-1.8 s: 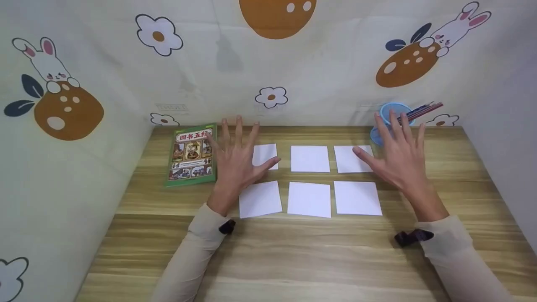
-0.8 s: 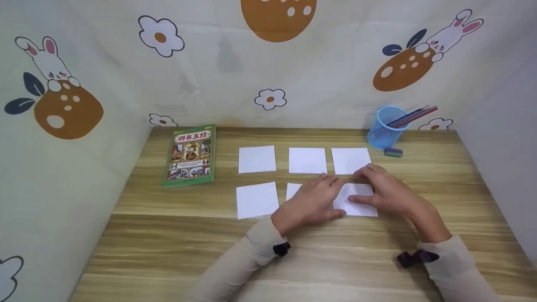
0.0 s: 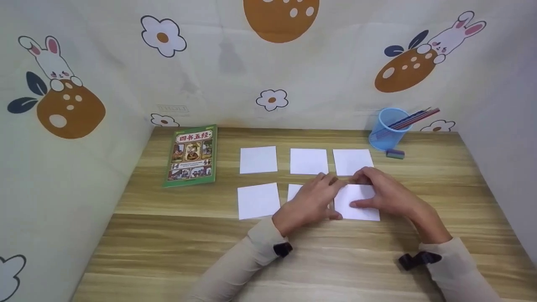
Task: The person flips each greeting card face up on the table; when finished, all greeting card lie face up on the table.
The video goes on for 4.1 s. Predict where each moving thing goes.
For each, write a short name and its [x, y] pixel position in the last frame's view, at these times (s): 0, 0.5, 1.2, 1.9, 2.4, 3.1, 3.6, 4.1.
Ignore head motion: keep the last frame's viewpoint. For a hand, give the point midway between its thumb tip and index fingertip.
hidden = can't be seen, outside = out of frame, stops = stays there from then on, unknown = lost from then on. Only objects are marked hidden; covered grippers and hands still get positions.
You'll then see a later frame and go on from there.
sunflower greeting card: [357, 202] [355, 180] [347, 179] [346, 187] [355, 193] [361, 196] stops
left hand: [341, 203] [350, 188] [332, 177] [337, 176] [338, 184] [310, 205] [305, 197] [307, 197]
right hand: [348, 195] [356, 166] [350, 173] [347, 174] [350, 186] [355, 189] [323, 190] [314, 192]

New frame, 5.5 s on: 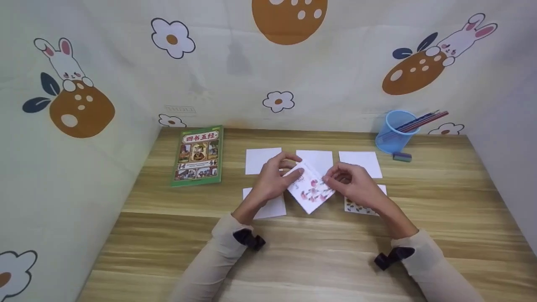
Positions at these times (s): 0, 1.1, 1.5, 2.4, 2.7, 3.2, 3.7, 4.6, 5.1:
plum blossom greeting card: [264, 202] [264, 202] [264, 202] [262, 202] [263, 200] [267, 195] [270, 179] [277, 180] [275, 178]
left hand: [300, 167] [299, 186] [301, 195] [269, 202] [265, 199] [268, 193] [273, 179] [264, 166] [265, 165]
right hand: [319, 180] [318, 185] [320, 191] [316, 182] [291, 195] [279, 189] [273, 189] [287, 172] [290, 176]

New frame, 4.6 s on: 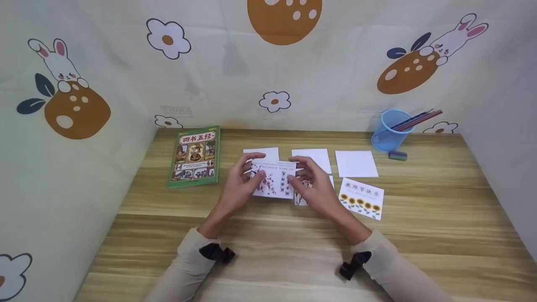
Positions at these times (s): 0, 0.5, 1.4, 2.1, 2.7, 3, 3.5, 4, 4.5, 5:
plum blossom greeting card: [274, 180] [272, 178] [269, 183] [265, 193] stops
left hand: [261, 165] [262, 165] [262, 173] [267, 197] [266, 196] [276, 193] [329, 174] [346, 175] [344, 162] [342, 167]
right hand: [284, 172] [287, 175] [281, 182] [275, 199] [278, 197] [315, 179] [361, 165] [361, 167] [355, 170] [355, 170]

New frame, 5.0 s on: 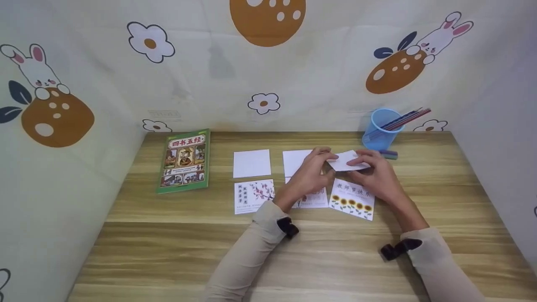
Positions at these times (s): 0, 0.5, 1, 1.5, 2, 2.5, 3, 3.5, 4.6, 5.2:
red calligraphy card (桃李满天下): [347, 161] [349, 153] [342, 156] [342, 172] [347, 156] [344, 156] [351, 163] stops
left hand: [333, 168] [343, 154] [327, 151] [331, 152] [327, 155] [324, 150] [330, 160] [332, 166] [284, 168] [285, 169]
right hand: [347, 170] [354, 169] [353, 151] [346, 155] [357, 156] [352, 158] [352, 165] [353, 168] [308, 171] [309, 166]

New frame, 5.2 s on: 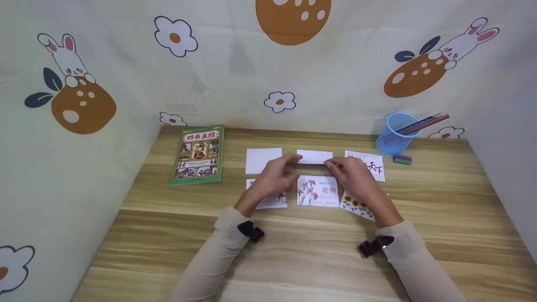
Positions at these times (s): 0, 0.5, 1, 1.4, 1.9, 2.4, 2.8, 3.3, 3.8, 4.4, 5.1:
red calligraphy card (师恩难忘): [263, 160] [263, 160] [263, 160] [263, 160] [263, 160] [263, 160] [263, 160] [263, 160] [264, 161] [266, 155] [271, 150]
left hand: [298, 167] [294, 158] [299, 160] [290, 155] [302, 179] [303, 188] [300, 179] [260, 169] [256, 160] [251, 156] [255, 150]
right hand: [322, 166] [322, 157] [326, 150] [324, 157] [325, 168] [324, 171] [320, 168] [288, 175] [273, 178] [277, 168] [284, 158]

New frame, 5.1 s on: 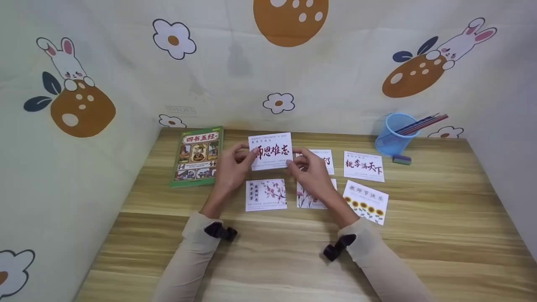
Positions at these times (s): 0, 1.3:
left hand: [254, 151] [248, 160]
right hand: [283, 159] [274, 175]

